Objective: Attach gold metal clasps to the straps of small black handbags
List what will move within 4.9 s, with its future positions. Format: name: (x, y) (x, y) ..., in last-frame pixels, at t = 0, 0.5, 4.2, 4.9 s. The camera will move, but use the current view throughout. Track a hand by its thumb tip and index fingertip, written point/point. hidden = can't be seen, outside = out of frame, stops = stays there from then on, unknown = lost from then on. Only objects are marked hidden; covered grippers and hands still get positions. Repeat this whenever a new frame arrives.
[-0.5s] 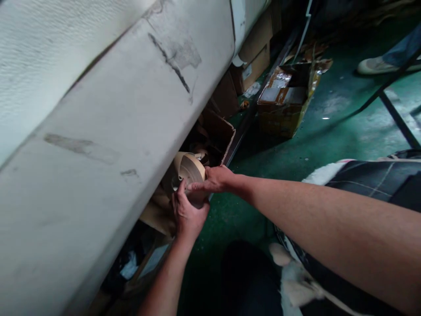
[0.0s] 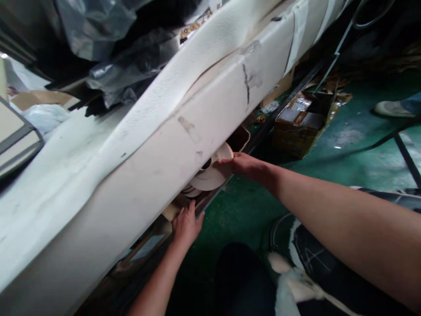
beige tape roll: (212, 171) (276, 121) hidden hidden
right hand: (216, 161)/(216, 162) (286, 120)/(282, 115) unknown

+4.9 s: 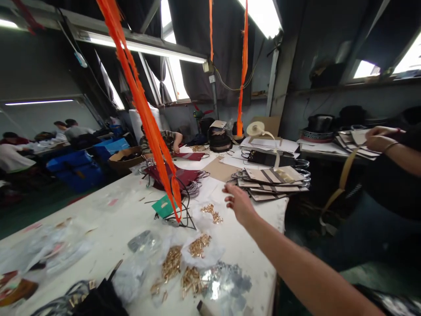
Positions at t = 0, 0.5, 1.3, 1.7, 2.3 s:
right hand: (226, 185)/(224, 189) outside outside outside outside

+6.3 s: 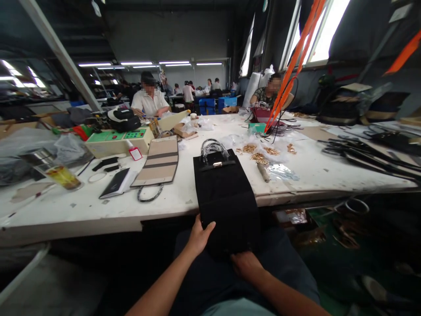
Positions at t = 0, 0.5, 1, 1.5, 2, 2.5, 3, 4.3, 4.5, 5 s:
stack of black handbag panels with handles: (225, 200) (225, 198) (218, 167) (224, 165) (227, 168) (222, 170) (216, 169) (215, 171) (215, 170) (216, 168)
gold metal clasp: hidden hidden hidden (258, 160) (241, 151) (219, 165) (215, 169) (211, 164) stops
left hand: (213, 221)/(207, 213) (212, 220)/(208, 213) (207, 188)/(197, 173) (213, 177)/(205, 164) (216, 170)/(213, 160) (209, 167)/(208, 165) (202, 162)/(206, 162) (207, 164)/(202, 163) (208, 163)/(204, 162) (208, 162)/(206, 163)

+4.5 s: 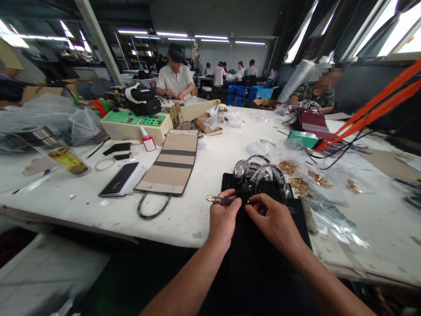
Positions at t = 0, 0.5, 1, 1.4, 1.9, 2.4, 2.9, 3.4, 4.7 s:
stack of black handbag panels with handles: (263, 242) (265, 241) (264, 242) (263, 243) (263, 243) (264, 243) (262, 237) (293, 221) (273, 240)
gold metal clasp: hidden hidden hidden hidden hidden hidden hidden (307, 189) (287, 214)
left hand: (241, 198)/(233, 190) (242, 198)/(237, 193) (240, 200)/(237, 193) (240, 200)/(237, 196) (240, 200)/(237, 196) (240, 201)/(238, 197) (237, 198)/(231, 192) (265, 205)/(275, 188) (303, 196)/(299, 195)
right hand: (247, 205)/(248, 203) (247, 204)/(246, 203) (246, 207)/(247, 204) (245, 209)/(247, 212) (244, 206)/(247, 209) (245, 207)/(248, 211) (260, 206)/(257, 202) (306, 192)/(307, 190) (290, 217)/(284, 213)

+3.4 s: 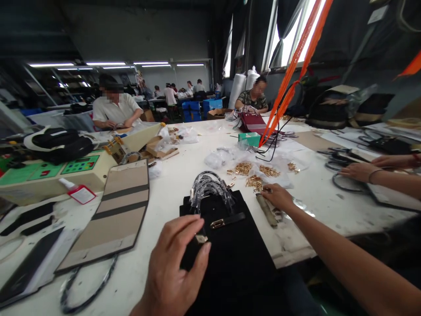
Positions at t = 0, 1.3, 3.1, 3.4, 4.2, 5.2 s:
stack of black handbag panels with handles: (227, 255) (226, 277) (228, 276) (227, 270) (230, 271) (232, 280)
gold metal clasp: (262, 188) (240, 232) (241, 239) (243, 232) (247, 216) (251, 218)
left hand: (201, 243)/(201, 225) (243, 211)/(242, 209) (249, 204)/(246, 203) (256, 207)/(255, 201) (238, 217)/(231, 205) (243, 222)/(235, 215)
right hand: (262, 191)/(263, 189) (241, 235)/(238, 231) (242, 243)/(240, 233) (232, 217)/(228, 210) (250, 219)/(245, 215) (250, 226)/(250, 211)

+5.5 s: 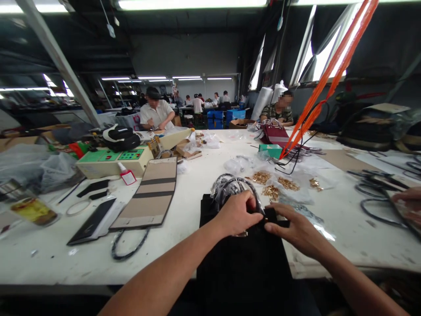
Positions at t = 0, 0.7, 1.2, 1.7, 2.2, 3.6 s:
stack of black handbag panels with handles: (242, 255) (243, 236) (243, 223) (241, 214) (242, 236) (242, 246)
gold metal clasp: hidden (215, 216) (217, 216) (219, 216) (221, 216) (224, 219)
gold metal clasp: (266, 220) (265, 211) (268, 208) (259, 216) (255, 214) (250, 216)
left hand: (261, 217)/(253, 209) (226, 221)/(213, 195) (227, 207)/(226, 205) (221, 207)/(224, 208) (220, 209)/(226, 218) (223, 209)/(233, 214)
right hand: (265, 224)/(266, 216) (264, 214)/(265, 216) (284, 188)/(282, 193) unknown

